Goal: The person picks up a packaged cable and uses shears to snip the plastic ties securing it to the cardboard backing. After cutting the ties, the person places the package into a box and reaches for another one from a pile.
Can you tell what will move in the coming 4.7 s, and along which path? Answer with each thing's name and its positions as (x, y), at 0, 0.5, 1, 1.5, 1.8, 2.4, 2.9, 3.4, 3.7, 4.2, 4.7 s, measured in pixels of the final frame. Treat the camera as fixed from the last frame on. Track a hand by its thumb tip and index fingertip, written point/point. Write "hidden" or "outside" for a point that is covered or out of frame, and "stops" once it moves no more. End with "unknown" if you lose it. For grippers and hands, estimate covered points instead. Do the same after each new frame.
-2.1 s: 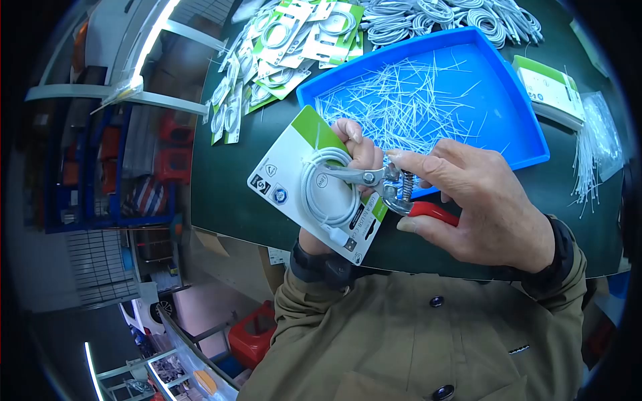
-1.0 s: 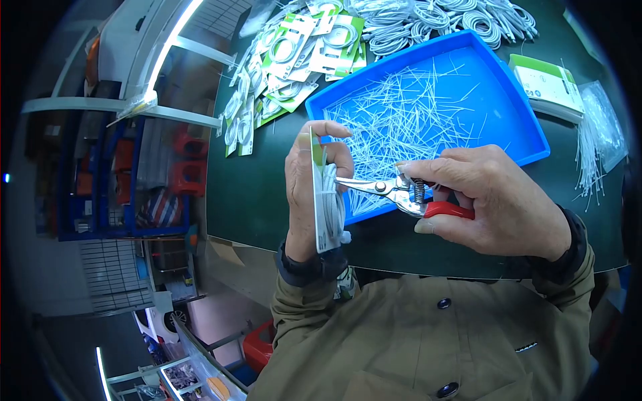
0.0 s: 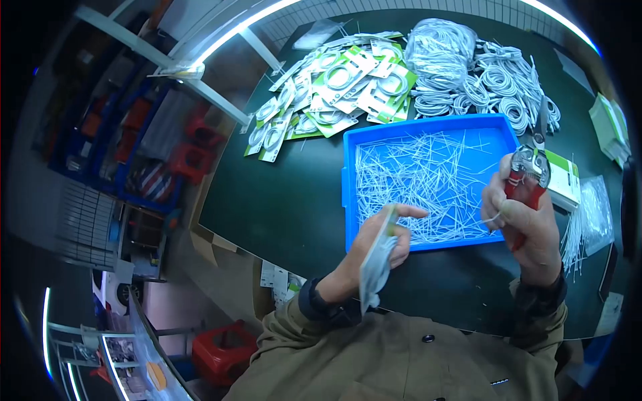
red-handled metal shears: (531, 168) (504, 165) (482, 184) (461, 184) (435, 206) (428, 227) (446, 241) (450, 270) (447, 266) (443, 258) (436, 252)
white cable on green-white card: (377, 261) (266, 292) hidden hidden hidden hidden hidden hidden hidden hidden hidden
white cable on green-white card: (275, 137) (275, 137) (276, 134) (278, 130) (319, 173) (372, 206) (391, 212) (389, 207) (395, 211) (403, 208) (404, 209)
left hand: (384, 206)/(419, 215) (231, 275)/(241, 274) (283, 155)/(268, 144) (284, 134)/(273, 127) (300, 165)/(307, 151) (355, 207)/(359, 184) (382, 221)/(382, 191) (376, 206)/(381, 187) (380, 208)/(387, 192) (390, 208)/(391, 187) (391, 209)/(398, 188)
right hand: (502, 207)/(503, 177) (484, 190)/(479, 165) (469, 205)/(462, 166) (457, 211)/(461, 179) (435, 236)/(435, 185) (430, 253)/(433, 206) (445, 266)/(455, 219) (447, 296)/(454, 248) (446, 289)/(455, 242) (440, 284)/(449, 235) (433, 280)/(442, 230)

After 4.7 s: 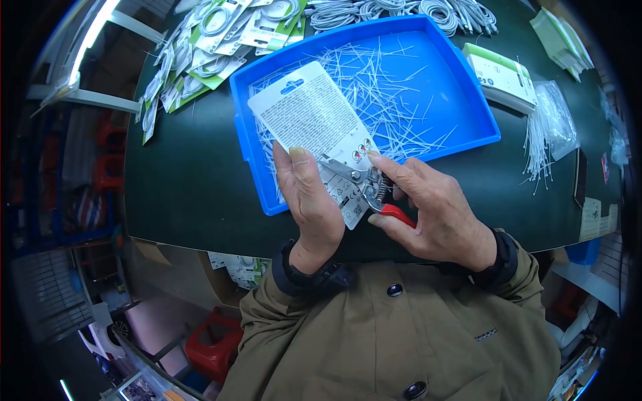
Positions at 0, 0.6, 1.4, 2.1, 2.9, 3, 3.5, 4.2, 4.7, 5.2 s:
red-handled metal shears: (373, 186) (379, 187) (326, 206) (326, 235) (340, 187) (350, 187) (368, 151) (408, 64) (407, 83) (396, 119)
white cable on green-white card: (317, 140) (331, 135) (194, 206) (190, 250) (251, 190) (249, 189) (256, 195) (193, 316) (202, 243) (213, 232)
left hand: (290, 147)/(297, 117) (314, 141)/(312, 109) (176, 133)/(202, 180) (108, 198)/(197, 214) (240, 167)/(256, 168) (242, 169)/(268, 162) (196, 195)/(251, 174) (196, 317)/(191, 314) (219, 245)/(203, 248) (211, 250)/(203, 253)
right hand: (380, 222)/(372, 156) (383, 217)/(383, 155) (357, 231)/(326, 181) (357, 258)/(324, 209) (327, 230)/(333, 173) (331, 225)/(332, 175) (351, 199)/(346, 168) (401, 78)/(397, 55) (394, 102)/(397, 77) (381, 133)/(383, 106)

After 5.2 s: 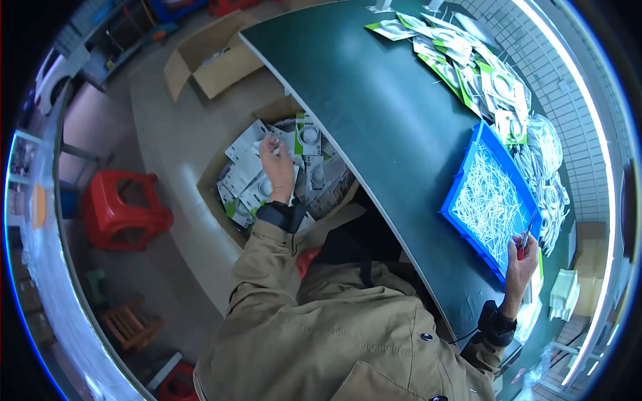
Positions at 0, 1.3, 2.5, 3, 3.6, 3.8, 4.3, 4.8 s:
white cable on green-white card: hidden hidden (475, 90) (462, 85) (506, 172) (510, 186) (517, 204) (519, 212)
bunch of carded cable packages: hidden (515, 90) (496, 97) stops
left hand: (284, 142)/(272, 133) (518, 109)/(518, 100) (474, 60)/(490, 66) (450, 105)/(464, 76) (517, 158)/(509, 146) (520, 177)/(514, 164) (522, 201)/(521, 186) (525, 212)/(523, 195)
right hand: (513, 241)/(523, 233) (509, 245)/(522, 236) (512, 244)/(523, 236) (517, 244)/(531, 231) (515, 259)/(531, 235) (509, 268)/(529, 241) (508, 261)/(529, 239) (504, 264)/(524, 245)

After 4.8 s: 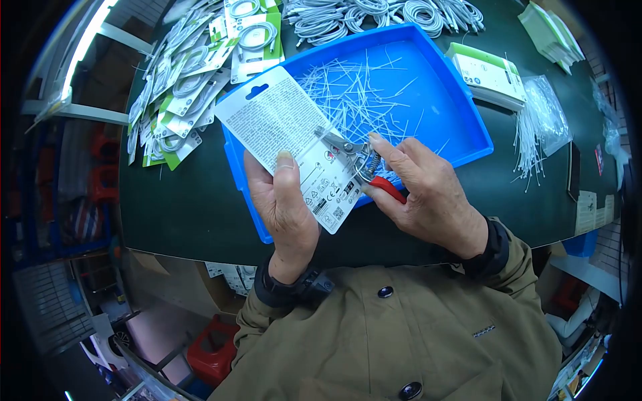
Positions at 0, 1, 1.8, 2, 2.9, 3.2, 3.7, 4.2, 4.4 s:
red-handled metal shears: (367, 162) (377, 195) (359, 184) (359, 185) (321, 236) (316, 249) (318, 250) (319, 224) (325, 209)
white cable on green-white card: (295, 146) (297, 150) (305, 143) (309, 139) (180, 232) (187, 249) (189, 265) (197, 255) (235, 246)
left hand: (280, 157)/(274, 124) (270, 154)/(283, 133) (289, 154)/(288, 127) (293, 150)/(291, 124) (156, 184)/(187, 206) (140, 195)/(189, 220) (140, 220)/(190, 228) (140, 211)/(192, 221) (178, 197)/(226, 210)
right hand: (375, 193)/(373, 139) (388, 224)/(381, 173) (373, 212)/(361, 156) (366, 216)/(364, 162) (360, 251)/(314, 210) (349, 269)/(308, 223) (352, 268)/(311, 226) (344, 239)/(313, 203) (323, 246)/(318, 196)

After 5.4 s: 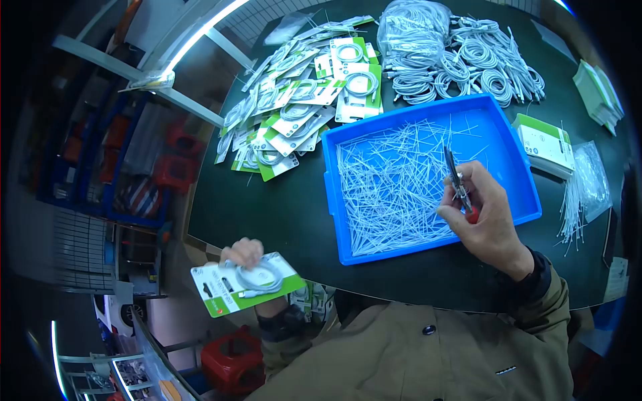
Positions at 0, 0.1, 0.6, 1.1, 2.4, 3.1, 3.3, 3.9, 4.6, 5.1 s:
red-handled metal shears: (460, 190) (470, 178) (452, 183) (443, 176) (435, 226) (455, 255) (451, 253) (450, 249) (443, 234) (472, 211)
white cable on green-white card: (247, 283) (238, 293) hidden hidden hidden hidden hidden hidden hidden hidden
white cable on green-white card: hidden hidden hidden (266, 86) (382, 207) (391, 195) (395, 197) (402, 197) (414, 192) (404, 167)
left hand: (215, 263)/(243, 269) (204, 284)/(228, 276) (234, 178)/(226, 170) (266, 105)/(269, 94) (361, 210)/(367, 186) (365, 192)/(376, 181) (367, 193)/(377, 180) (377, 190)/(392, 176) (398, 188)/(409, 180) (390, 173)/(385, 152)
right hand: (441, 210)/(451, 184) (450, 194)/(461, 169) (440, 213)/(442, 157) (441, 208)/(444, 166) (439, 254)/(446, 204) (457, 280)/(461, 235) (458, 278)/(458, 230) (451, 274)/(456, 233) (444, 258)/(450, 215) (466, 234)/(474, 192)

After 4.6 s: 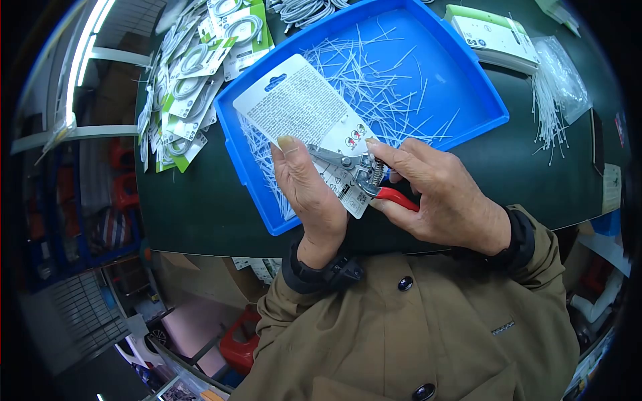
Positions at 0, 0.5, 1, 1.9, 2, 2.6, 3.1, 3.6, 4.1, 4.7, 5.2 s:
red-handled metal shears: (370, 172) (401, 133) (416, 101) (325, 180) (328, 179) (331, 185) (336, 166) (335, 187) (342, 169) (353, 171) (362, 130)
white cable on green-white card: (309, 132) (277, 107) (207, 109) (202, 192) (204, 190) (214, 193) (230, 201) (276, 209) (276, 208) (280, 207) (245, 227)
left hand: (278, 138)/(302, 119) (249, 126)/(251, 99) (165, 117)/(185, 97) (194, 119)/(214, 168) (201, 117)/(219, 167) (212, 122)/(223, 172) (212, 134)/(233, 177) (268, 145)/(286, 181) (257, 151)/(290, 173) (265, 151)/(283, 186) (221, 170)/(243, 208)
right hand: (382, 202)/(372, 146) (402, 165)/(395, 106) (410, 150)/(405, 73) (354, 204)/(311, 153) (356, 201)/(312, 153) (363, 196)/(318, 159) (349, 196)/(330, 148) (352, 199)/(334, 170) (330, 187)/(332, 157) (341, 182)/(333, 159) (339, 171)/(339, 137)

